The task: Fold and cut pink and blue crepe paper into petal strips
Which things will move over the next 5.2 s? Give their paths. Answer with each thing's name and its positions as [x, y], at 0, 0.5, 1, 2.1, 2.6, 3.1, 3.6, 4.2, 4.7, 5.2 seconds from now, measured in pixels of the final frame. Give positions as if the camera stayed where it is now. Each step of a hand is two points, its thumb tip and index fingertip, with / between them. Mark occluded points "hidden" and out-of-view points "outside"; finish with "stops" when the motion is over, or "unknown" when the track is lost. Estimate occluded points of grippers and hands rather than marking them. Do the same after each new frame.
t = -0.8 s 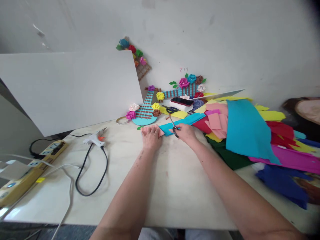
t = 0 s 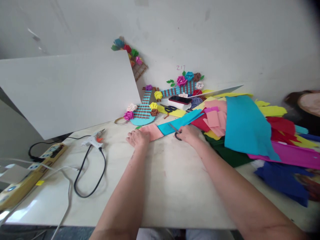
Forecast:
black-handled scissors: [177, 132] [175, 135] [186, 137] stops
folded pink crepe paper piece: [151, 132] [151, 132] [150, 132] [154, 130] [153, 128] [154, 127] [154, 128] [136, 126] hidden hidden
left hand: [146, 132]/[139, 132] [145, 133]/[142, 132] [144, 133]/[140, 129] [159, 128]/[154, 124] [138, 123]/[150, 134] [140, 123]/[157, 125] [151, 130]/[151, 126] [134, 128]/[129, 126] unknown
right hand: [176, 135]/[179, 133] [175, 131]/[176, 129] [163, 136]/[160, 137] [165, 132]/[162, 133] [170, 128]/[166, 129] [169, 126]/[164, 124] [168, 127]/[163, 124] [166, 130]/[162, 127] [167, 133]/[163, 130] [168, 132]/[164, 129]

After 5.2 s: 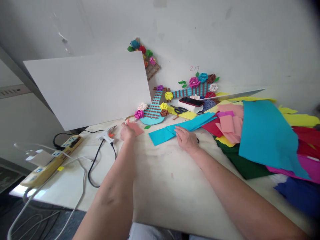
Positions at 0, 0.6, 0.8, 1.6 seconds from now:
black-handled scissors: [198, 140] [198, 140] [195, 139] [185, 134]
right hand: [177, 134]/[173, 130] [179, 133]/[176, 130] [182, 133]/[181, 131] [184, 133]/[187, 131]

